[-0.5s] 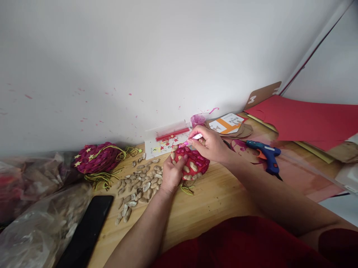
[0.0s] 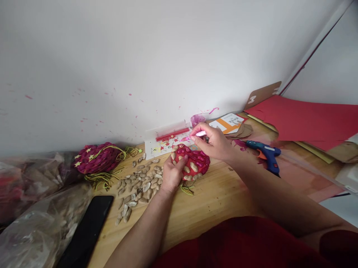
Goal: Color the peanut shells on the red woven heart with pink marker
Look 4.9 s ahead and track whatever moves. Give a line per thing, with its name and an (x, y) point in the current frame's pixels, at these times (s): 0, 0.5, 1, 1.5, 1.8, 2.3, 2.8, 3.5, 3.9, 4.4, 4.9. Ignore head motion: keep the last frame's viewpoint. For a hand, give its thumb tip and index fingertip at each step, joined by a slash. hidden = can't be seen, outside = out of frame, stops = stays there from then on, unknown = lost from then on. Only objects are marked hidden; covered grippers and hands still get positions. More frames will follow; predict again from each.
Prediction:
pink and white marker: (194, 136) (194, 139) (197, 135) (195, 137) (197, 135) (193, 137) (194, 138) (210, 114) (199, 115) (199, 115) (204, 109)
right hand: (193, 136)/(193, 137) (192, 138)/(194, 139) (196, 134)/(198, 135) (194, 134)/(197, 136) (196, 132)/(198, 134) (194, 135)/(195, 137) (195, 138)/(196, 139) (207, 113)/(207, 113) (197, 119)/(197, 118) (195, 118)/(197, 118) (202, 107)/(203, 110)

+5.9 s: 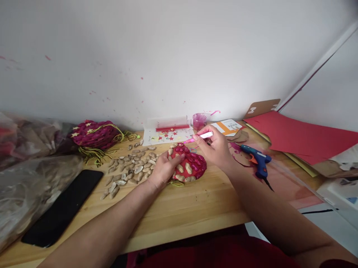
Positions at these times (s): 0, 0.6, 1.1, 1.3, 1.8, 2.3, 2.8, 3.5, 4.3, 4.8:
pink and white marker: (198, 138) (192, 143) (192, 145) (192, 145) (192, 146) (191, 147) (193, 143) (197, 140) stops
right hand: (195, 136)/(199, 138) (189, 142)/(193, 143) (188, 144)/(191, 145) (189, 145)/(191, 146) (188, 145)/(191, 147) (187, 147)/(190, 149) (190, 143)/(194, 144) (193, 140)/(196, 140) stops

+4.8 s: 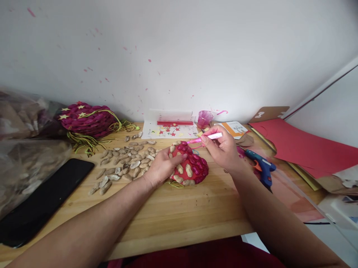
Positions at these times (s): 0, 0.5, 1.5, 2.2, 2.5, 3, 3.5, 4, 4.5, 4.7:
pink and white marker: (204, 138) (201, 140) (205, 136) (209, 112) (208, 112) (224, 105) (205, 144) (204, 149) (205, 148) (204, 144)
right hand: (201, 137)/(204, 137) (199, 138)/(202, 139) (202, 136)/(204, 137) (207, 115)/(207, 114) (203, 115)/(207, 115) (225, 94)/(222, 103) (203, 143)/(205, 142) (199, 148)/(200, 148) (199, 149)/(201, 149) (199, 144)/(201, 145)

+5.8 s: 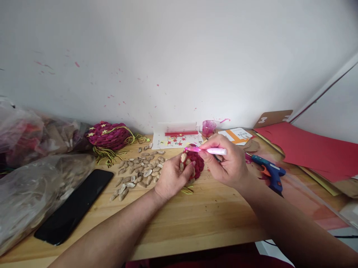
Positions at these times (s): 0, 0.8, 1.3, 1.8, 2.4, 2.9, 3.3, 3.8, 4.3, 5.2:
pink and white marker: (206, 150) (210, 144) (209, 146) (212, 139) (212, 139) (211, 139) (208, 139) (207, 143) stops
right hand: (201, 150)/(202, 151) (205, 143)/(208, 145) (205, 145)/(207, 145) (208, 138)/(211, 139) (208, 136)/(211, 139) (208, 136)/(210, 138) (205, 137)/(208, 139) (203, 142)/(206, 144) stops

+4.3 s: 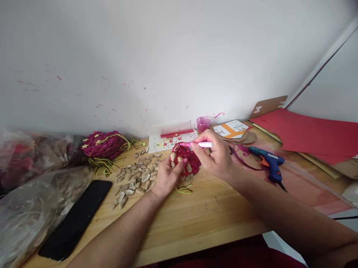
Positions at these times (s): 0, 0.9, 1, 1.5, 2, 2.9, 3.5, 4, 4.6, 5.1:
pink and white marker: (196, 144) (196, 143) (197, 143) (193, 147) (194, 148) (191, 148) (190, 147) (188, 149) (190, 146) (191, 147)
right hand: (192, 144)/(196, 147) (193, 142)/(196, 144) (194, 143)/(197, 144) (191, 147)/(193, 148) (192, 147)/(193, 147) (189, 148)/(190, 150) (188, 147)/(190, 147) (186, 149)/(187, 149) (188, 145)/(190, 147) (189, 147)/(190, 148)

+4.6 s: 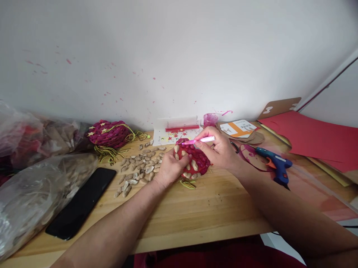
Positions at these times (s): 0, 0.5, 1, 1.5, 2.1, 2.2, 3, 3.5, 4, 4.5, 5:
red heart ornament with peanut shells: (192, 159) (196, 162) (197, 166) stops

